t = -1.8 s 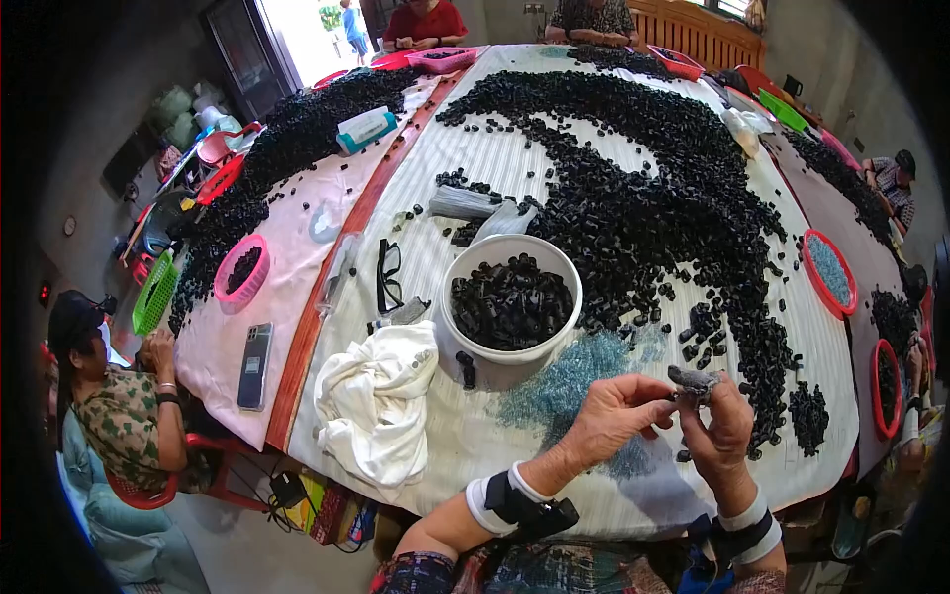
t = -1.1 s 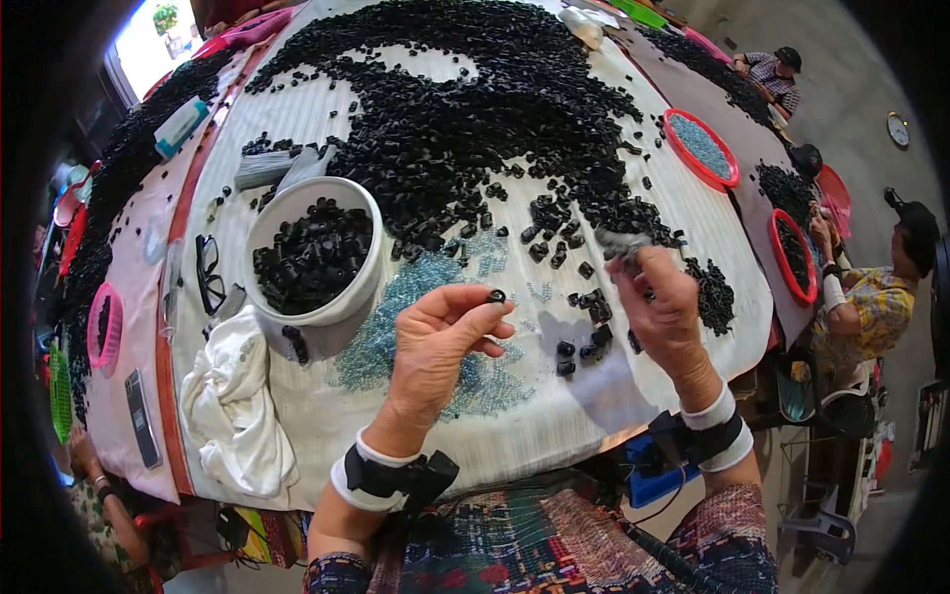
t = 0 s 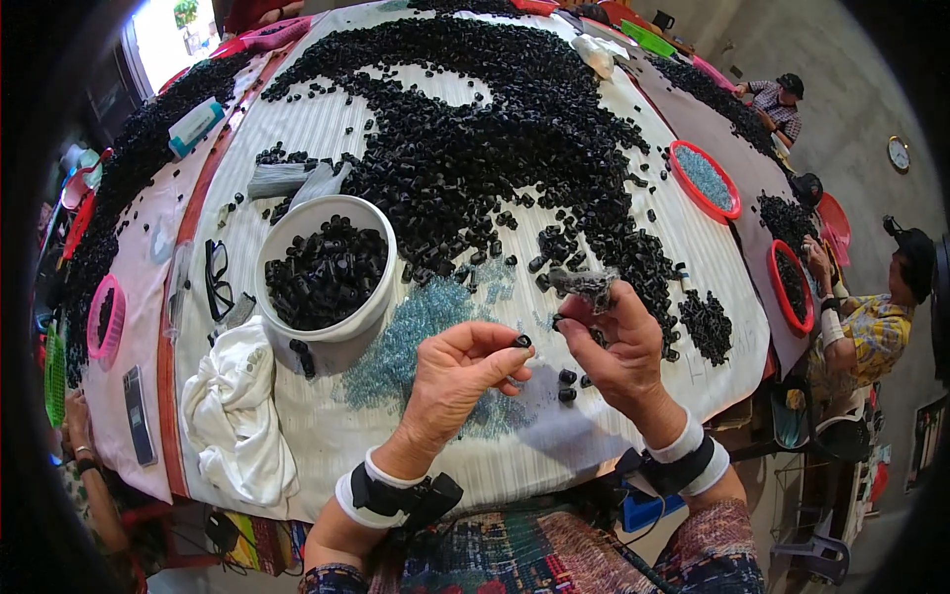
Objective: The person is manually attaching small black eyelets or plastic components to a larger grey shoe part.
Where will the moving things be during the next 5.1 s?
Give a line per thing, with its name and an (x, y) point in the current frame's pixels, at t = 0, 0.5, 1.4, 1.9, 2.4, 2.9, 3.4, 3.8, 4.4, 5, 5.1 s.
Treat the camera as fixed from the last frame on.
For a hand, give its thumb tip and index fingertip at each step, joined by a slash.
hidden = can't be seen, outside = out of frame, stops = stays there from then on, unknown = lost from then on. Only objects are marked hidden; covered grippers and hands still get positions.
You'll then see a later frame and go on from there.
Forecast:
small black plastic cap: (522, 342) (525, 338) (521, 349) (522, 352) (531, 353) (531, 363) (524, 354) (534, 366) hidden hidden hidden
small black plastic insert: (558, 321) (532, 325) hidden hidden hidden hidden hidden hidden hidden hidden hidden
left hand: (514, 353)/(515, 336) (521, 351)/(522, 336) (513, 349)/(518, 348) (509, 348)/(515, 349) (517, 352)/(523, 352) (522, 364)/(526, 369) (515, 351)/(522, 354) (526, 363)/(531, 368) (262, 258)/(313, 248) (508, 342)/(519, 337) (502, 342)/(514, 335)
right hand: (564, 325)/(574, 298) (540, 331)/(551, 313) (535, 367)/(532, 337) (514, 370)/(532, 344) (527, 367)/(542, 352) (526, 379)/(550, 365) (522, 362)/(550, 358) (526, 377)/(551, 358) (599, 332)/(592, 317) (543, 367)/(552, 338) (533, 367)/(538, 338)

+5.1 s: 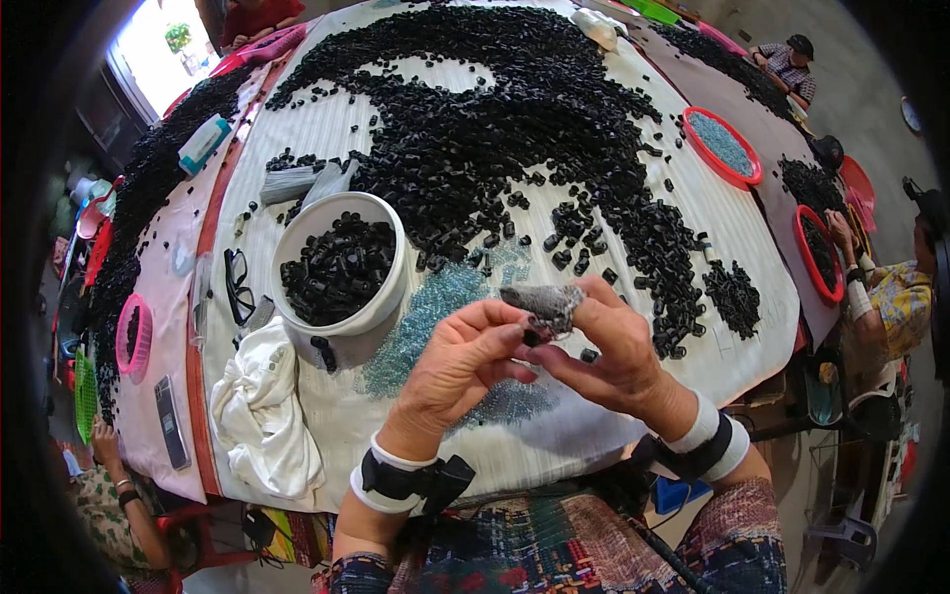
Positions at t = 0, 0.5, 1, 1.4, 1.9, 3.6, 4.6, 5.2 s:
small black plastic cap: (531, 337) (504, 308) (527, 324) (522, 333) (503, 337) (516, 318) (518, 319) (524, 318)
left hand: (512, 326)/(525, 318) (490, 310)/(503, 296) (522, 333)/(526, 316) (531, 341)/(523, 333) (528, 339)/(522, 323) (511, 330)/(512, 317) (513, 328)/(514, 315) (523, 328)/(524, 311)
right hand: (545, 349)/(546, 319) (567, 336)/(560, 317) (567, 317)/(566, 291) (552, 334)/(533, 316) (541, 337)/(520, 319) (607, 285)/(594, 271) (576, 273)/(570, 266) (544, 309)/(547, 293)

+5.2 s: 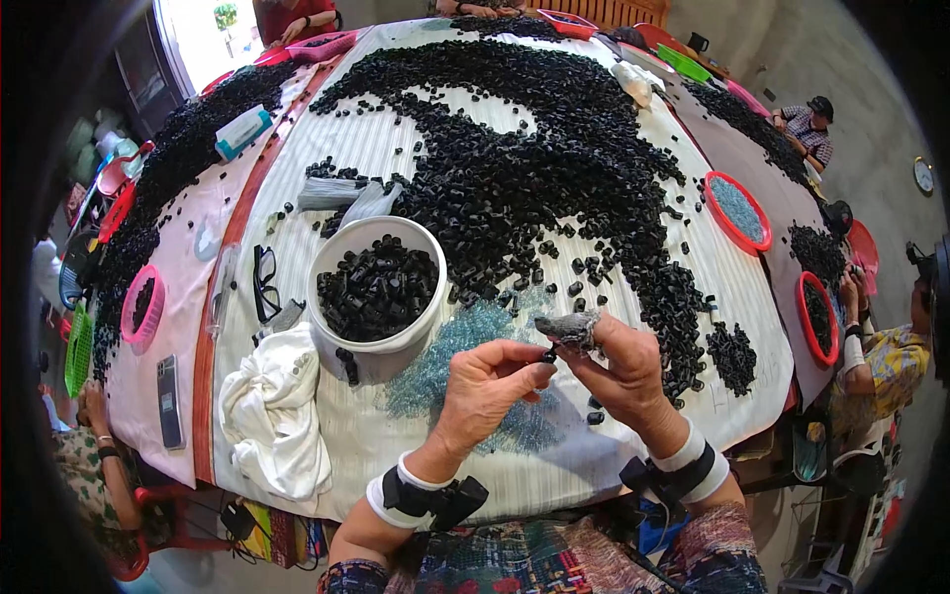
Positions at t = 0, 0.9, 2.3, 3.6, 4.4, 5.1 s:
left hand: (545, 368)/(546, 353) (548, 367)/(548, 358) (537, 369)/(544, 368) (432, 302)/(451, 294) (529, 363)/(534, 353) (515, 346)/(517, 336)
right hand: (566, 354)/(571, 340) (570, 360)/(569, 346) (545, 383)/(564, 370) (605, 339)/(605, 321) (543, 392)/(527, 356) (581, 343)/(571, 328)

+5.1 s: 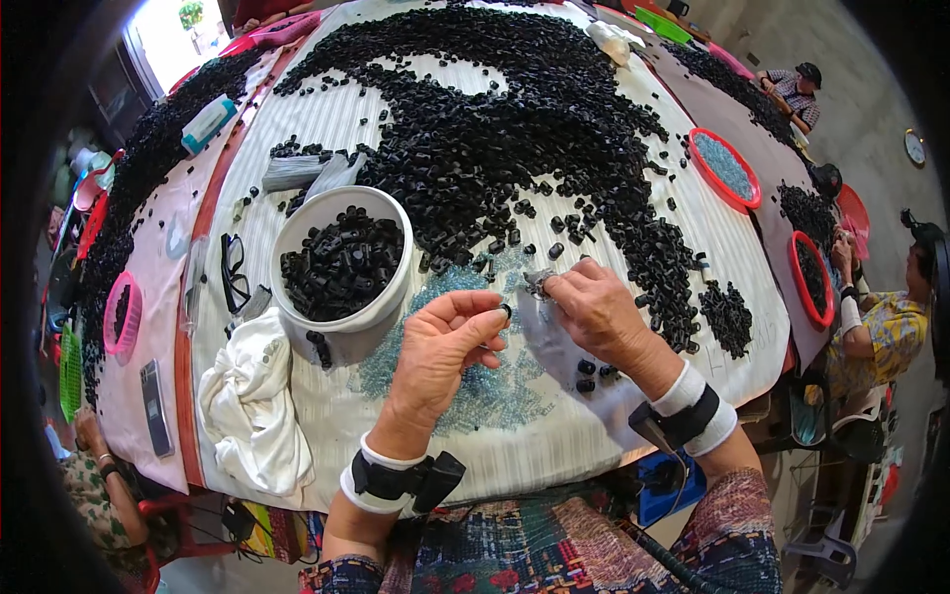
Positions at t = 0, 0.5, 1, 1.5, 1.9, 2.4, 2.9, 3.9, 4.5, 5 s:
small black plastic cap: (505, 310) (511, 310) (512, 313) (524, 320) (524, 322) (525, 333) (511, 313) (520, 319) (521, 322) (523, 326)
left hand: (493, 313)/(495, 302) (505, 319)/(505, 306) (509, 323)/(508, 310) (524, 330)/(523, 315) (522, 331)/(521, 316) (526, 335)/(526, 319) (511, 323)/(508, 311) (518, 328)/(514, 317) stops
right hand: (566, 306)/(554, 291) (565, 317)/(554, 300) (554, 318)/(543, 302) (540, 310)/(542, 270) (537, 315)/(538, 288) (554, 328)/(542, 304) (600, 276)/(595, 262) (556, 285)/(553, 270) (545, 314)/(549, 302) (546, 321)/(548, 311)

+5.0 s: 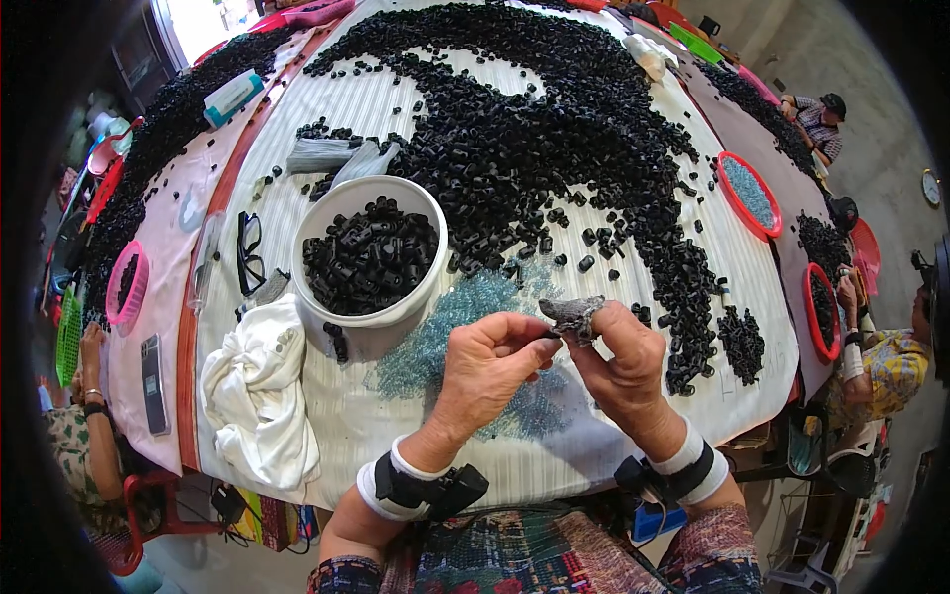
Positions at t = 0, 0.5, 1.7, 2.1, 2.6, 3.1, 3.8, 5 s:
small black plastic cap: (552, 337) (555, 337) (557, 341) (556, 352) (557, 362) (561, 362) (566, 347) (549, 336)
left hand: (550, 344)/(547, 330) (548, 342)/(548, 335) (548, 346)/(551, 342) (551, 353)/(551, 355) (552, 360)/(550, 363) (556, 362)/(554, 365) (560, 354)/(562, 351) (543, 345)/(546, 345)
right hand: (575, 334)/(580, 325) (574, 344)/(575, 327) (553, 356)/(569, 338) (551, 363)/(570, 352) (552, 371)/(573, 360) (555, 375)/(575, 366) (579, 351)/(579, 335) (559, 357)/(570, 329)

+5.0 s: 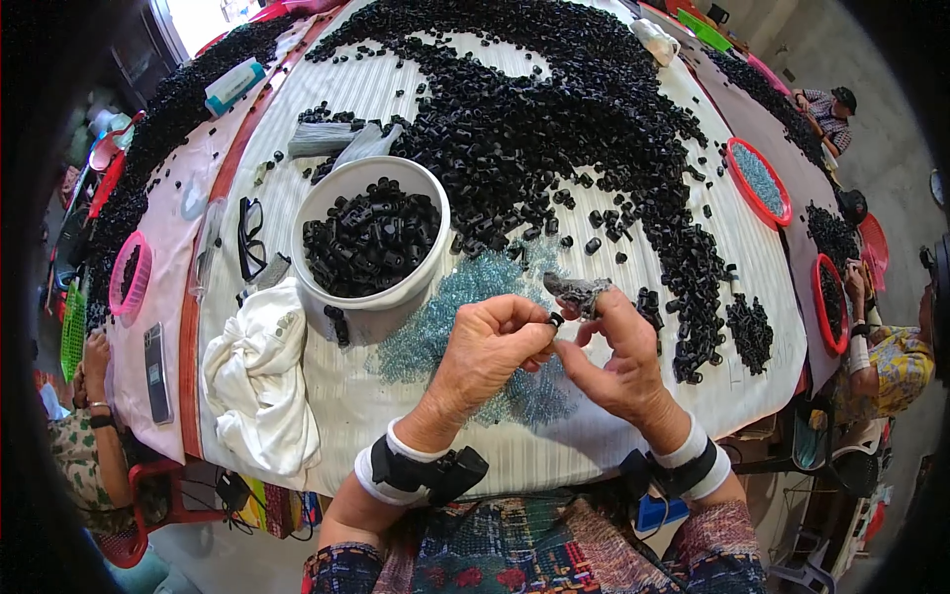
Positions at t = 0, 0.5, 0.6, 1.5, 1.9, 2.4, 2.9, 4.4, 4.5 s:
small black plastic cap: (554, 319) (558, 336) (563, 337) (565, 355) (559, 350) (572, 347) hidden hidden hidden
left hand: (548, 328)/(551, 328) (548, 337)/(552, 336) (553, 336)/(556, 335) (558, 344)/(558, 348) (554, 341)/(555, 345) (565, 345)/(572, 352) (380, 227)/(421, 224) (561, 328)/(557, 317) (557, 326)/(554, 315)
right hand: (564, 341)/(576, 312) (549, 353)/(573, 333) (553, 352)/(577, 332) (560, 366)/(583, 353) (556, 360)/(580, 354) (563, 359)/(589, 351) (642, 307)/(656, 299) (594, 314)/(591, 293) (605, 304)/(604, 285)

